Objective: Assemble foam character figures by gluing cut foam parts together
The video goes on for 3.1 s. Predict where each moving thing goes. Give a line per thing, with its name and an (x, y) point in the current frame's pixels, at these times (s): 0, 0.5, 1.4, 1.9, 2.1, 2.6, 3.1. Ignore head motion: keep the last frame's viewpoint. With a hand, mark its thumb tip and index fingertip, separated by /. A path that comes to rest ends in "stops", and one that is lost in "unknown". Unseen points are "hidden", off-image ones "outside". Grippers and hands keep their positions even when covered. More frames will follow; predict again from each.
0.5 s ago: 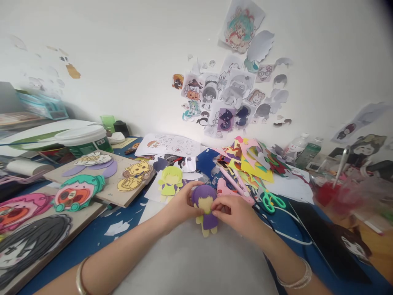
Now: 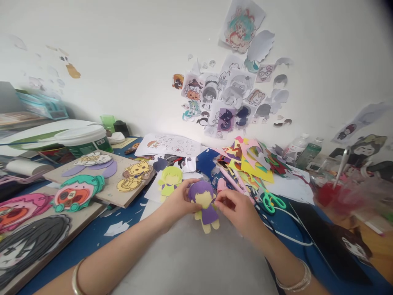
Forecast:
yellow foam doll with purple hair: (204, 204) (202, 197) (202, 201) (202, 203) (201, 199) (195, 193) (183, 178)
purple foam dress piece: (209, 215) (207, 207) (206, 213) (203, 215) (207, 210) (198, 205) (183, 187)
left hand: (206, 207)/(200, 181) (202, 197)/(196, 174) (205, 205)/(199, 181) (205, 208)/(199, 183) (201, 204)/(196, 179) (194, 198)/(193, 172) (182, 176)/(182, 155)
right hand: (216, 202)/(216, 205) (216, 206)/(215, 203) (212, 218)/(208, 219) (208, 224)/(205, 227) (217, 224)/(215, 234) (224, 210)/(220, 225) (250, 189)/(251, 197)

